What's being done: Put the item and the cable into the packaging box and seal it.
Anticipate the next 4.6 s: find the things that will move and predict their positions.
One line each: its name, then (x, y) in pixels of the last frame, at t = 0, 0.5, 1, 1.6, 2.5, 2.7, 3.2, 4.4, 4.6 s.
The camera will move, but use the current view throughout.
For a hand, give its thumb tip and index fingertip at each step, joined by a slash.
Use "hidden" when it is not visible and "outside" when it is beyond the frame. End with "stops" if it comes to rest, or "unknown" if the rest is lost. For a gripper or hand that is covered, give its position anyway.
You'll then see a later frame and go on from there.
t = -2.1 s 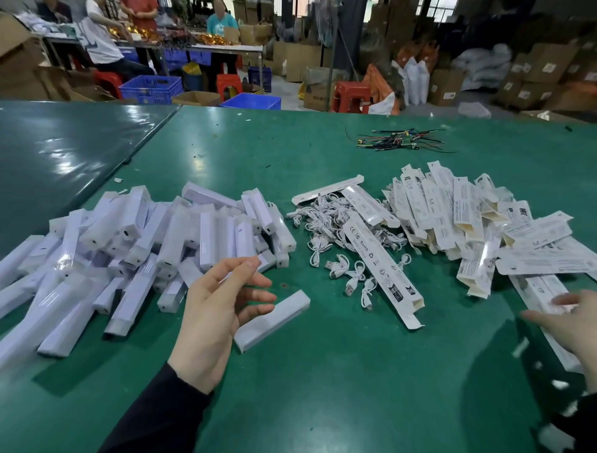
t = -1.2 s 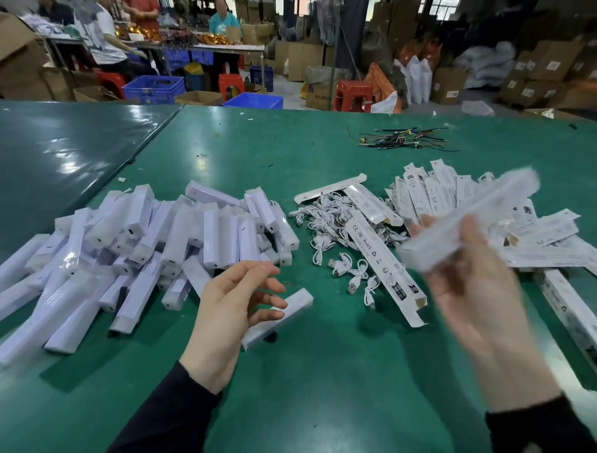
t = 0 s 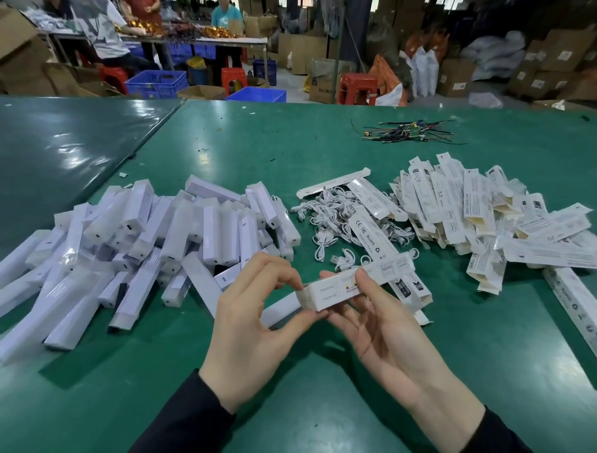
long white printed lamp box: (356, 282) (350, 284) (358, 294) (319, 295) (281, 339) (279, 339) (280, 336) (268, 356) (266, 355)
coiled white USB cable: (375, 289) (375, 289) (375, 289) (375, 289) (373, 290) (359, 292) (343, 299) (303, 314) (304, 308)
white lamp box with hang tab: (384, 257) (384, 257) (384, 257) (384, 257) (383, 250) (393, 251) (396, 255) stops
left hand: (319, 303)/(299, 287) (306, 298)/(291, 321) (334, 330)/(342, 279) (319, 308)/(321, 271) (306, 318)/(309, 261) (303, 313)/(302, 261) (302, 305)/(294, 258) (316, 322)/(285, 276) (312, 317)/(284, 274)
right hand: (356, 270)/(331, 267) (355, 275)/(328, 271) (355, 292)/(316, 288) (409, 264)/(407, 249) (379, 283)/(370, 283) (350, 282)/(392, 291) (332, 308)/(345, 288) (287, 349)/(303, 291) (294, 327)/(305, 288)

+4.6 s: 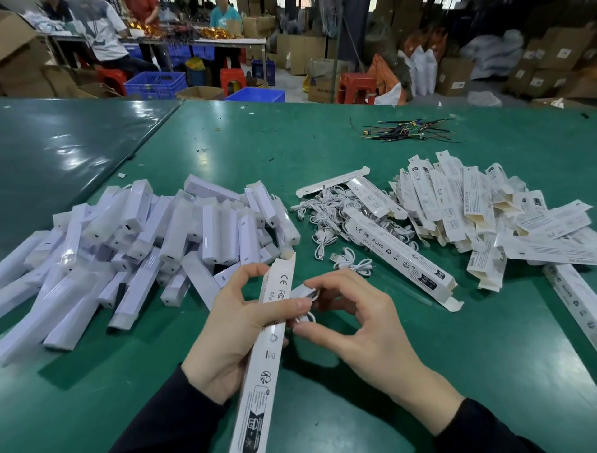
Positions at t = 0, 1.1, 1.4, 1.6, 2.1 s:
long white printed lamp box: (266, 353) (240, 317) (244, 318) (243, 320) (249, 326)
coiled white USB cable: (304, 306) (318, 268) (321, 277) (319, 284) hidden
left hand: (312, 315)/(284, 273) (294, 301)/(292, 237) (301, 307)/(306, 245) (301, 310)/(309, 251) (307, 309)/(312, 250)
right hand: (295, 325)/(305, 287) (319, 274)/(314, 243) (316, 289)/(315, 264) (313, 294)/(318, 282) (309, 287)/(303, 280)

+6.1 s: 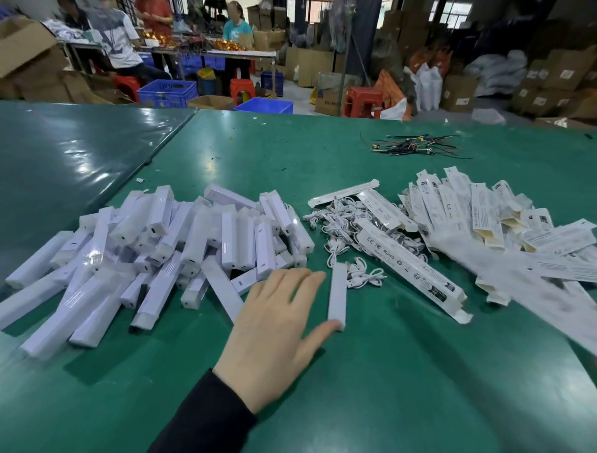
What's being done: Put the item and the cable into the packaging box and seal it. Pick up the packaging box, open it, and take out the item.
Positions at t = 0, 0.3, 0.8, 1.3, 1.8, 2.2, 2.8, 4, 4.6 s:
white lamp box with hang tab: (410, 267) (410, 267) (410, 267) (399, 230) (312, 322) (330, 352) (333, 363) (342, 374) (338, 370)
short white bar lamp: (338, 295) (338, 295) (328, 294) (309, 291) stops

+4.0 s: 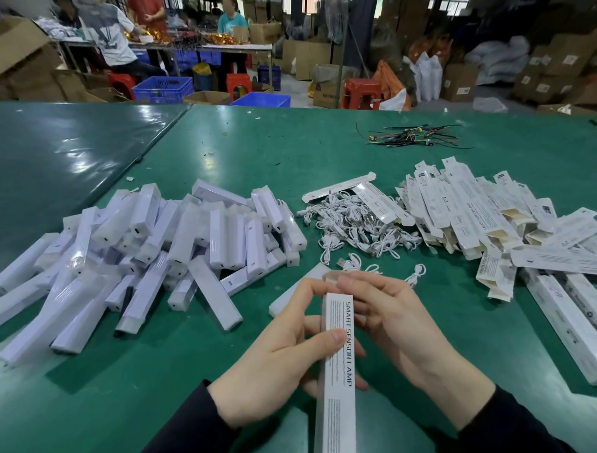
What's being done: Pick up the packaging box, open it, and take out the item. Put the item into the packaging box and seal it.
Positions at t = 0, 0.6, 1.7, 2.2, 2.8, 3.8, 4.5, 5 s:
white lamp box with hang tab: (338, 374) (333, 370) (265, 305) (329, 286) (291, 275) (284, 272) (291, 281) (295, 286)
short white bar lamp: (298, 290) (298, 290) (298, 290) (304, 298) (308, 304) (401, 233) (414, 264) (412, 263)
left hand: (345, 326)/(347, 303) (339, 324)/(330, 298) (213, 243)/(228, 237) (323, 318)/(307, 291) (282, 291)/(296, 261) (277, 289)/(273, 259) (291, 293)/(295, 261) (285, 303)/(300, 262)
right hand: (342, 280)/(322, 278) (344, 283)/(322, 284) (285, 380)/(277, 310) (363, 289)/(356, 263) (319, 312)/(303, 289) (429, 230)/(416, 216) (436, 258)/(433, 245) (431, 256)/(427, 250)

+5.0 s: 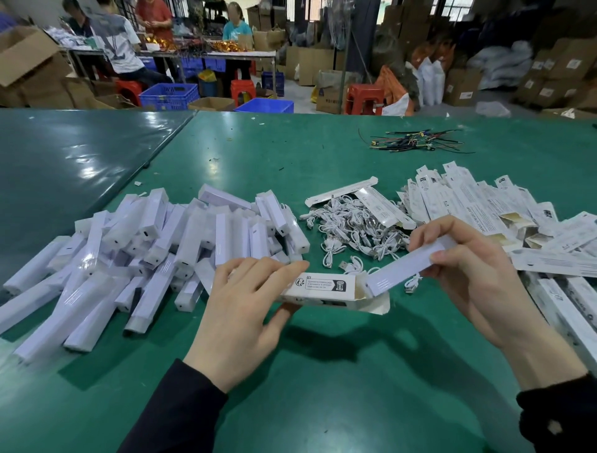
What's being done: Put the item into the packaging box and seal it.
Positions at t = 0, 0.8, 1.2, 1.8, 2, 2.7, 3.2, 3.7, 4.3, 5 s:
white lamp box with hang tab: (298, 288) (273, 308) (273, 308) (273, 308) (273, 308) (273, 308) (273, 308) (273, 308) (273, 308) (260, 313)
short white bar lamp: (410, 265) (312, 291) (309, 312) (303, 313) (321, 310) (353, 313) (343, 310) (350, 312) (355, 313) (391, 268)
left hand: (289, 303)/(303, 264) (275, 253)/(310, 250) (296, 276)/(301, 280) (284, 271)/(290, 270) (292, 273)/(318, 275) (327, 321)/(332, 294) (325, 316)/(325, 298) (324, 312)/(335, 300) (338, 335)/(346, 294) (290, 335)/(307, 295)
right hand: (430, 259)/(426, 252) (317, 313)/(325, 278) (292, 326)/(308, 315) (290, 320)/(307, 313) (306, 316)/(325, 304) (334, 317)/(359, 314) (323, 316)/(341, 309) (329, 317)/(353, 322) (338, 305)/(344, 323) (368, 271)/(365, 248)

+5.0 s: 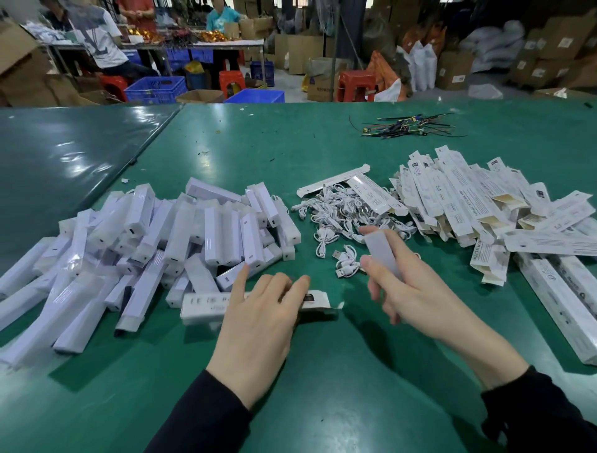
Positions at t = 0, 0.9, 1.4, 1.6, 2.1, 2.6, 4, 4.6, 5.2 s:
white lamp box with hang tab: (254, 307) (238, 316) (244, 319) (242, 323) (239, 325) (237, 317) (240, 325) (251, 329) (294, 293)
short white bar lamp: (383, 256) (351, 311) (370, 311) (368, 319) (369, 306) (368, 291) (339, 307) hidden hidden
left hand: (285, 327)/(300, 287) (293, 309)/(291, 293) (309, 331)/(304, 308) (301, 336)/(303, 300) (317, 333)/(320, 294) (296, 323)/(308, 312) (315, 324)/(322, 281) (314, 329)/(337, 265) (295, 311)/(302, 272)
right hand: (360, 259)/(356, 236) (346, 318)/(320, 301) (362, 313)/(344, 300) (364, 323)/(346, 315) (361, 307)/(345, 298) (355, 305)/(348, 282) (329, 320)/(325, 282) (296, 344)/(299, 347) (409, 234)/(395, 243)

